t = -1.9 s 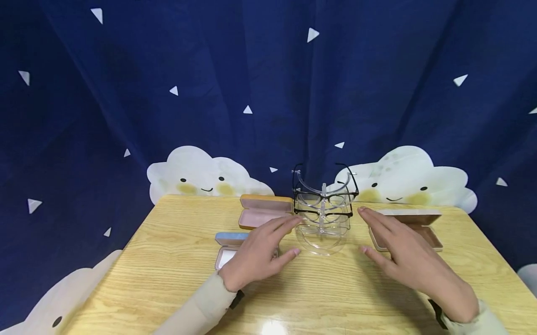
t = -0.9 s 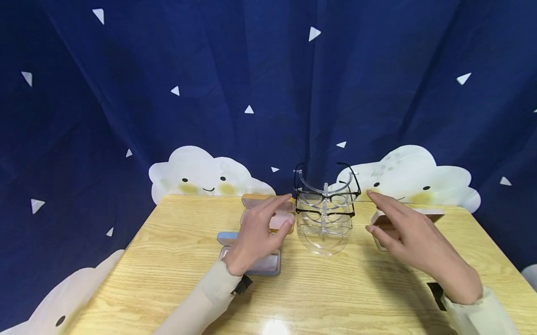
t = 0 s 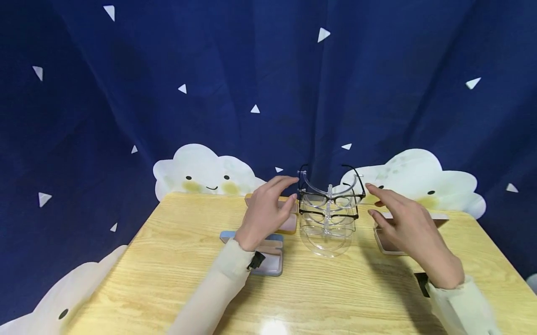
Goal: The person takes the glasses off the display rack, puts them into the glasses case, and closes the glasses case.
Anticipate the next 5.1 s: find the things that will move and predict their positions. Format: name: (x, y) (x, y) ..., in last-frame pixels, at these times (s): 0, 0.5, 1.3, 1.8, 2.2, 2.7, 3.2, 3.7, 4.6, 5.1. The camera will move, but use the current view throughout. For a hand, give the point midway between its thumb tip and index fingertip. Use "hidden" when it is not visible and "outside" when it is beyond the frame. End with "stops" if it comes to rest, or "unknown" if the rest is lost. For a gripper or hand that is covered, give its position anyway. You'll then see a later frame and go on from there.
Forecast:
black and clear framed glasses: (331, 197) (331, 197) (331, 198) (333, 197) (335, 198) (343, 200) (344, 204) (341, 206) (334, 213) (337, 212)
left hand: (300, 187) (303, 189) (305, 190) (304, 188) (305, 187) (308, 190) (309, 194) (305, 193) stops
right hand: (370, 199) (369, 193) (366, 196) (368, 197) (373, 196) (385, 196) (387, 200) (385, 204) (383, 221) (383, 218)

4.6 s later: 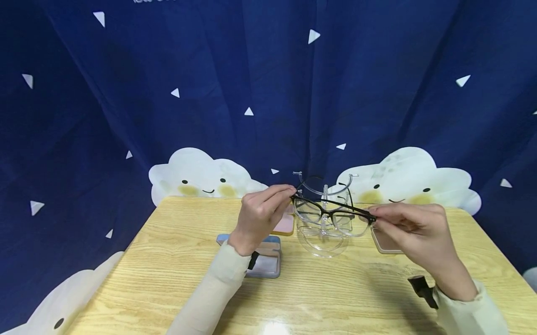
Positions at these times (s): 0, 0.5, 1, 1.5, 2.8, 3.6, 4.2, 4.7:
black and clear framed glasses: (327, 213) (330, 212) (332, 211) (336, 211) (341, 216) (337, 216) (331, 217) (314, 226)
left hand: (297, 193) (298, 194) (298, 195) (299, 197) (302, 211) (298, 211) (295, 214) (279, 221)
right hand: (376, 220) (377, 217) (378, 212) (381, 211) (375, 209) (372, 214) (366, 219) (348, 229)

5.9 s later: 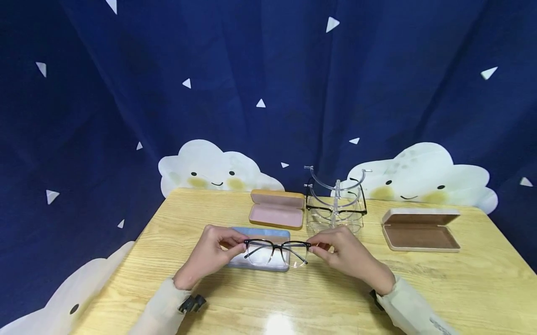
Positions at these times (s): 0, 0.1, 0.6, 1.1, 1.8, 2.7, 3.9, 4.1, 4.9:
black and clear framed glasses: (277, 247) (274, 247) (267, 245) (261, 246) stops
left hand: (251, 245) (249, 245) (242, 244) (237, 244) (235, 247) (235, 250) (237, 231) (238, 229) (237, 240)
right hand: (311, 247) (308, 247) (299, 246) (292, 248) (293, 251) (297, 250) (287, 237) (287, 239) (287, 248)

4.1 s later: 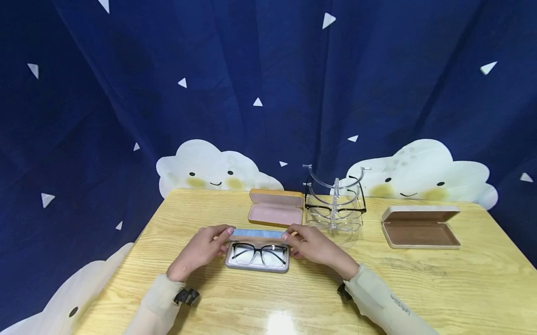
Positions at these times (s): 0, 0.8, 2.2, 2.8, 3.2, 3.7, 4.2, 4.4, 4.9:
left hand: (237, 229) (236, 240) (242, 239) (269, 225) (283, 217) (296, 206) (304, 199) (305, 199) (309, 204)
right hand: (286, 238) (286, 247) (294, 252) (311, 240) (325, 230) (346, 214) (366, 204) (370, 204) (367, 209)

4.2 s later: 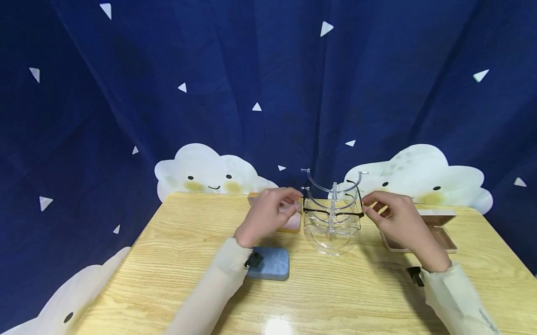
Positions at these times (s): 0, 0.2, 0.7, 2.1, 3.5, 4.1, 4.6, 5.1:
thin black half-rim glasses: (333, 214) (333, 214) (334, 213) (335, 214) (336, 203) (337, 202) (340, 202) (344, 203)
right hand: (364, 207) (367, 207) (365, 213) (366, 213) (369, 209) (374, 209) (379, 209) (387, 204)

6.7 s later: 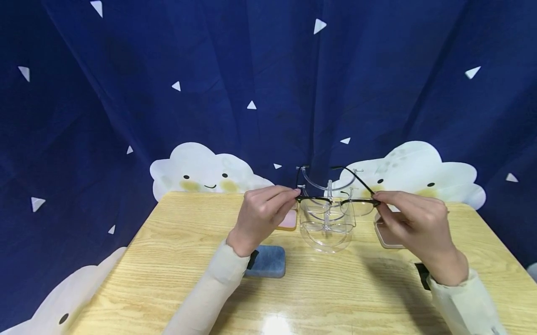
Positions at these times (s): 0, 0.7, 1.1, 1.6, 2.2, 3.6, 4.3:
right hand: (380, 200) (376, 205) (374, 207) (372, 209) (374, 217) (372, 210) (373, 212)

